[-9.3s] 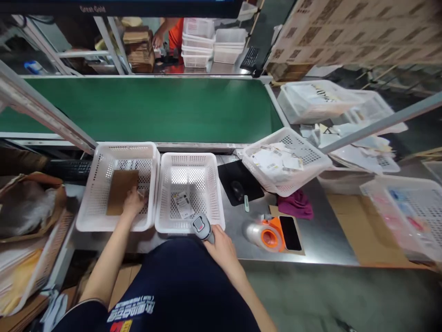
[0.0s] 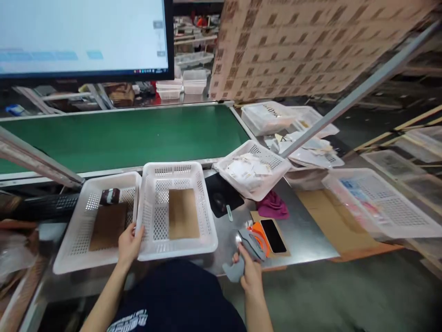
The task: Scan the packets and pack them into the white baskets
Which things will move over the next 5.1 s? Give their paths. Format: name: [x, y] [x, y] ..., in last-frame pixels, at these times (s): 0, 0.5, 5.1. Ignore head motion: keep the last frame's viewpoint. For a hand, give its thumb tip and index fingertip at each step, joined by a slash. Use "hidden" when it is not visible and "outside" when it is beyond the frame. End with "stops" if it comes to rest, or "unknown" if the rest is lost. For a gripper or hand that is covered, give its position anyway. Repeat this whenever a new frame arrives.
gray barcode scanner: [247, 249] [191, 219] [194, 241]
white plastic basket: [176, 209] [151, 190] [175, 215]
small flat cardboard box: [183, 213] [147, 194] hidden
left hand: [143, 227]/[141, 224] [117, 226]/[112, 224] [115, 192]/[113, 194]
right hand: [235, 243]/[240, 246] [181, 231]/[182, 215] [200, 254]/[191, 235]

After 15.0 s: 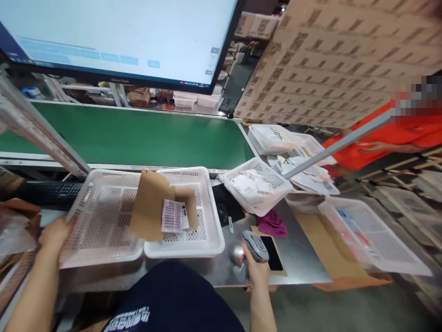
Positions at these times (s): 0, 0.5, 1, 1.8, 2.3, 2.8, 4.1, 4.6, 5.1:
gray barcode scanner: [254, 247] [252, 246] [262, 254] [261, 249] [245, 240] [227, 229] [230, 245] [229, 246] [211, 244]
small flat cardboard box: hidden [132, 208] [132, 208] [132, 208] [132, 208] [132, 208] hidden [186, 188] [186, 188]
white paper label: hidden hidden hidden hidden hidden [124, 185] [175, 214] stops
small clear packet: hidden hidden hidden hidden hidden [131, 237] [131, 237] [131, 237] [122, 205]
right hand: [241, 243]/[247, 248] [240, 245]/[245, 247] [247, 250]/[253, 249] [244, 245]/[255, 246] unknown

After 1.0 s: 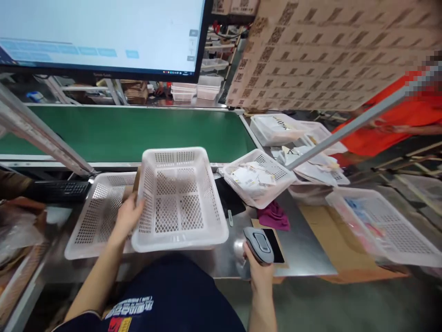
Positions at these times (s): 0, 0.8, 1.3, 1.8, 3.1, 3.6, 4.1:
gray barcode scanner: [258, 245] [257, 241] [239, 231] [219, 221] [223, 236] [222, 238] [204, 236]
small flat cardboard box: [128, 194] [128, 194] [128, 194] [128, 194] hidden [180, 181] [180, 181]
white paper label: hidden hidden hidden [117, 181] [167, 207] stops
small clear packet: hidden hidden hidden [128, 230] [128, 230] [128, 230] [116, 200]

